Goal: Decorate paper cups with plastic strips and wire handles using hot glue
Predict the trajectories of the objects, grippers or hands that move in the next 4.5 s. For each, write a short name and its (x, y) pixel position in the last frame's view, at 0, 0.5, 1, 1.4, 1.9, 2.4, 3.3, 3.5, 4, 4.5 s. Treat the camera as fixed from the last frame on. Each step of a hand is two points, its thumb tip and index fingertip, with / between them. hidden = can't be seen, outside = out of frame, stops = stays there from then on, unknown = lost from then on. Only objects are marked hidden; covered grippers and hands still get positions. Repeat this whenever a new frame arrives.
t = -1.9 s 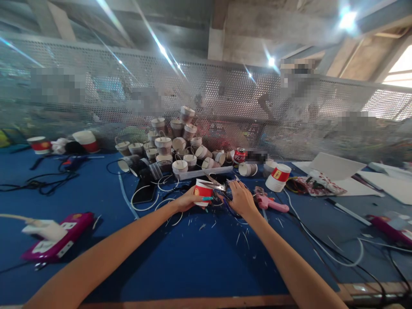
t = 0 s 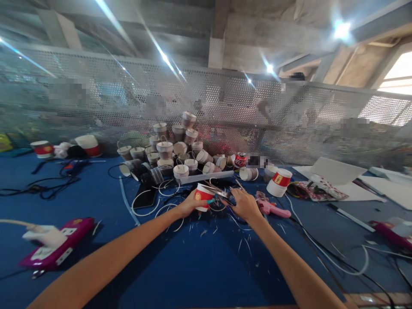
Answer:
left hand: (211, 202)/(212, 193) (213, 199)/(210, 191) (214, 203)/(207, 190) (213, 202)/(206, 190) (211, 202)/(205, 190) (210, 201)/(203, 188) (210, 199)/(201, 185) (210, 198)/(202, 181) (210, 201)/(204, 187) (209, 199)/(201, 186)

